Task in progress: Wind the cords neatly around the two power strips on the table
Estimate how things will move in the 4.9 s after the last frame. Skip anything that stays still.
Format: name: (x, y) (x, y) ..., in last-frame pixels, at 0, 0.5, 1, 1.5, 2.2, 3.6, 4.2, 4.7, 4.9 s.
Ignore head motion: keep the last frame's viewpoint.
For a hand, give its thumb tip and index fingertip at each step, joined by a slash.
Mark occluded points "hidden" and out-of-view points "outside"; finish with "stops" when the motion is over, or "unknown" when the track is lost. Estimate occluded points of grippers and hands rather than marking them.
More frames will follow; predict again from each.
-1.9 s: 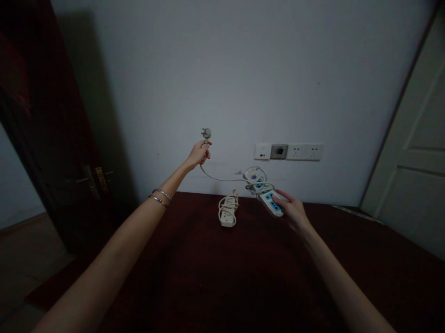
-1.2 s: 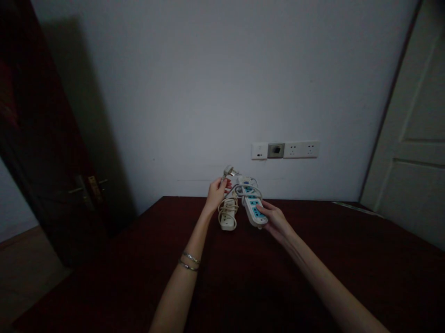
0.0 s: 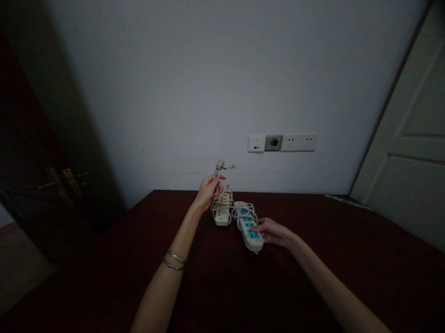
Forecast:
white power strip with blue sockets and cord: (248, 227) (247, 217) (253, 210) (253, 211) (253, 211) (251, 212) stops
left hand: (222, 175)/(224, 179) (200, 167)/(203, 164) (219, 189)/(222, 183) (228, 184)/(235, 180) (226, 184)/(233, 182) (235, 197)/(241, 184) (223, 182)/(228, 175) (231, 190)/(240, 186) (231, 191)/(240, 186)
right hand: (250, 230)/(248, 226) (250, 224)/(246, 212) (256, 218)/(251, 200) (255, 216)/(251, 201) (255, 218)/(249, 202) (253, 218)/(249, 204) (254, 220)/(247, 204) stops

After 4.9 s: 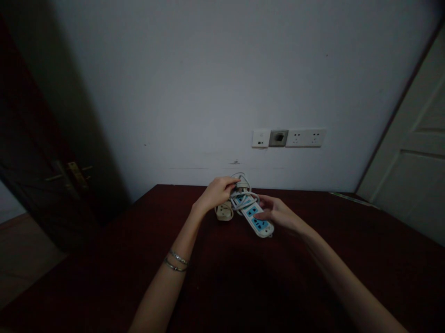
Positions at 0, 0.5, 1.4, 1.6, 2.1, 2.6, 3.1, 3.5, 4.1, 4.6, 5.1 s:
left hand: (234, 186)/(243, 182) (234, 185)/(241, 179) (237, 192)/(247, 181) (238, 193)/(248, 179) (239, 192)/(244, 181) (237, 191)/(244, 179) (236, 192)/(245, 180) (234, 196)/(244, 181) (235, 201)/(244, 196) (244, 192)/(249, 184) (245, 195)/(250, 189)
right hand: (255, 217)/(247, 198) (256, 217)/(247, 199) (255, 212)/(249, 200) (256, 214)/(248, 200) (256, 215)/(248, 200) (254, 214)/(247, 197) (256, 213)/(250, 193) (256, 214)/(249, 198) (256, 215)/(249, 199) (256, 197)/(252, 198) (256, 206)/(255, 202)

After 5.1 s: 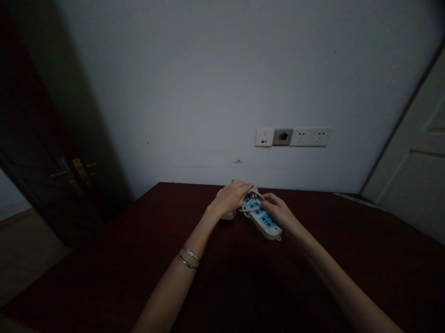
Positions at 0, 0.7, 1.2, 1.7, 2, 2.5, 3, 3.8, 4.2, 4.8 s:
left hand: (250, 194)/(254, 188) (250, 191)/(256, 191) (248, 191)/(253, 192) (246, 196)/(249, 197) (246, 198)/(249, 199) (250, 195)/(253, 197) (252, 195)/(256, 196) (253, 199)/(257, 196) (243, 189)/(245, 187) (246, 195)/(257, 189)
right hand: (260, 205)/(259, 201) (261, 200)/(257, 201) (258, 200)/(251, 192) (257, 203)/(249, 201) (257, 203)/(250, 205) (259, 203)/(252, 203) (263, 201)/(256, 203) (260, 202)/(256, 206) (261, 199)/(257, 202) (262, 195)/(258, 198)

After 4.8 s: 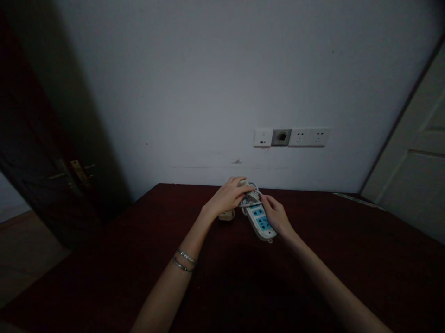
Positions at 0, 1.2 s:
left hand: (244, 195)/(255, 190) (249, 205)/(249, 205)
right hand: (260, 196)/(256, 199) (254, 203)/(253, 207)

